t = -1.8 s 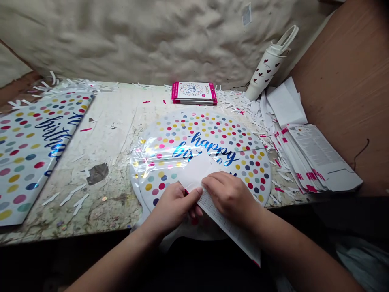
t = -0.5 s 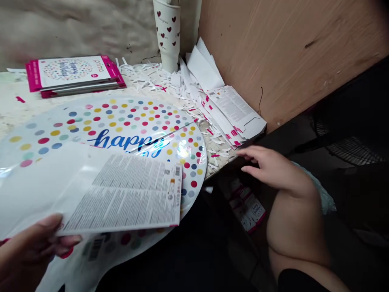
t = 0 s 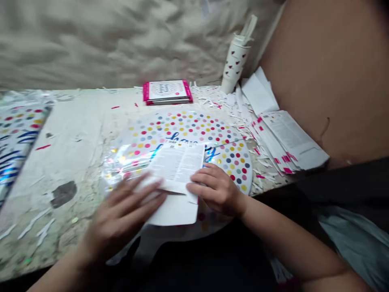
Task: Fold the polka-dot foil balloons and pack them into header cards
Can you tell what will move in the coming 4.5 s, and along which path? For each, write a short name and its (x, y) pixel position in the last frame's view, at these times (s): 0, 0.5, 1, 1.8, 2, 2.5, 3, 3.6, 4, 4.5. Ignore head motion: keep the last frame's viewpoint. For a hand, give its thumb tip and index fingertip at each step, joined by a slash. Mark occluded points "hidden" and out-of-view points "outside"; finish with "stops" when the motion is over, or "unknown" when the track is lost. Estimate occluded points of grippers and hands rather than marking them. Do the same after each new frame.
pink and white header card: (176, 178) (170, 168) (168, 161) (165, 163) (164, 163) (155, 168) (193, 134) (160, 86) stops
polka-dot birthday foil balloon: (182, 154) (182, 154) (182, 154) (182, 154) (182, 154) (182, 154) (182, 154) (182, 154) (166, 157) (157, 171)
right hand: (197, 191)/(182, 188) (188, 194)/(189, 196) (174, 192)/(163, 184) (172, 199)/(164, 195) (174, 200)/(163, 196) (177, 197)/(183, 201) (217, 128)/(217, 114) (218, 206)/(207, 198) (225, 200)/(205, 196) (202, 200)/(189, 198)

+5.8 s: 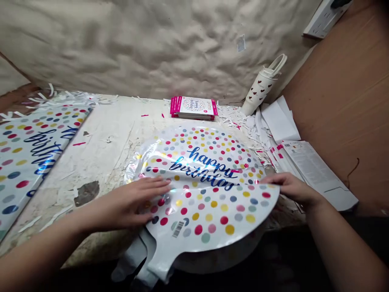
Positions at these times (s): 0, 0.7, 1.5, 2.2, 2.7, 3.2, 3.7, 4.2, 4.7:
polka-dot birthday foil balloon: (205, 180) (205, 181) (205, 156) (199, 156) (199, 159) (176, 158) (171, 150) (188, 190) (192, 204)
left hand: (151, 212)/(172, 190) (137, 266)/(166, 201) (152, 161)/(151, 161) (176, 197)/(178, 176) (213, 203)/(204, 173) unknown
right hand: (265, 187)/(258, 185) (268, 188)/(257, 188) (254, 163)/(252, 168) (228, 189)/(233, 170) (247, 165)/(265, 153) (160, 188)/(146, 169) (166, 172)/(163, 172) (214, 203)/(201, 199) (227, 225)/(216, 223)

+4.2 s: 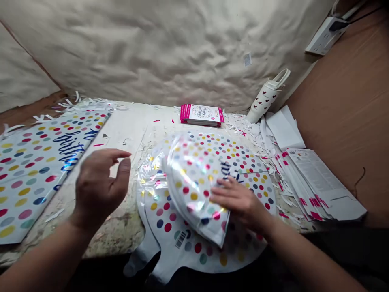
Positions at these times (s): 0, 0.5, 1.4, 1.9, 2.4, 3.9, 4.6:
polka-dot birthday foil balloon: (198, 191) (202, 205) (195, 188) (206, 212) (211, 205) (232, 260) (249, 189)
pink and white header card: hidden hidden hidden hidden hidden (224, 195) (204, 214)
left hand: (142, 167)/(144, 159) (222, 200)/(228, 182) (202, 232)/(202, 201) (190, 218)/(205, 201) (190, 211)/(191, 216) (202, 260)/(220, 253) (202, 213)/(197, 218)
right hand: (223, 204)/(211, 199) (235, 227)/(224, 224) (219, 202)/(209, 191) (230, 221)/(241, 193) (219, 205)/(212, 203) (220, 217)/(209, 206) (260, 186)/(257, 185)

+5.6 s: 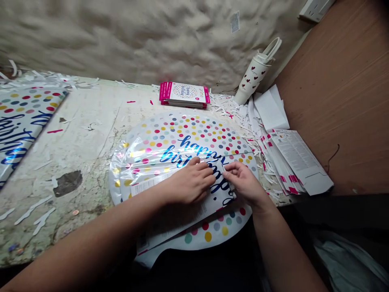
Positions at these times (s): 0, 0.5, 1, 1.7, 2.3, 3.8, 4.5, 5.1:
pink and white header card: (176, 215) (204, 181) (200, 197) (199, 204) (204, 206) (173, 168) (187, 170) (181, 173)
left hand: (208, 191)/(209, 187) (207, 165)/(211, 158) (186, 186)/(179, 199) (191, 194)/(186, 210) (197, 197)/(197, 205) (174, 195)/(169, 189) (170, 188)/(170, 185) (163, 187)/(167, 186)
right hand: (220, 172)/(222, 170) (223, 176)/(220, 161) (206, 167)/(200, 165) (196, 189)/(191, 194) (198, 197)/(194, 207) (193, 199)/(180, 190) (179, 206)/(175, 199) (186, 201)/(196, 207)

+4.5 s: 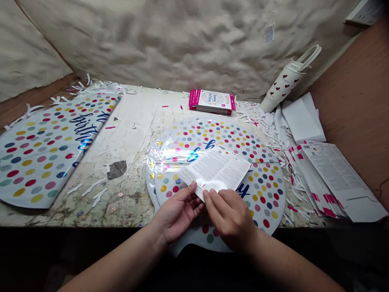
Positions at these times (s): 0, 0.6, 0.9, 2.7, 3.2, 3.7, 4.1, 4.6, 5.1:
pink and white header card: (216, 171) (212, 173) (248, 172) (214, 98) stops
polka-dot birthday foil balloon: (219, 177) (219, 177) (219, 177) (219, 171) (215, 173) (215, 142) (214, 146) (210, 147) (194, 141)
left hand: (198, 186)/(198, 183) (195, 183)/(197, 184) (212, 178)/(224, 145) (178, 194)/(194, 181) (166, 191)/(180, 187) (174, 142)/(171, 138) (188, 175)/(191, 158) (226, 182)/(215, 157) (211, 190)/(210, 182)
right hand: (208, 204)/(204, 196) (216, 199)/(224, 207) (263, 172)/(259, 158) (250, 217)/(230, 205) (279, 205)/(268, 186) (266, 144)/(269, 150) (224, 166)/(226, 148) (255, 163)/(266, 153) (172, 169)/(163, 152)

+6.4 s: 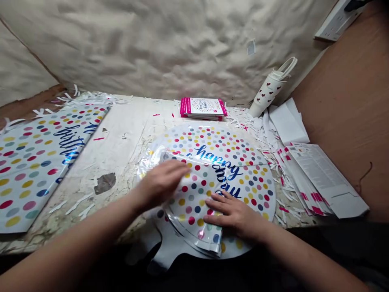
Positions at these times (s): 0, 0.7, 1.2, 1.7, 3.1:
polka-dot birthday foil balloon: (196, 199) (198, 196) (193, 182) (192, 180) (204, 180)
left hand: (178, 176)/(189, 168) (219, 190)/(221, 172) (172, 175)/(182, 164) (201, 219)/(199, 191) (196, 183)/(188, 187)
right hand: (219, 219)/(205, 219) (232, 222)/(222, 221) (224, 172)/(226, 184) (216, 188)/(211, 174) (215, 167)/(213, 164)

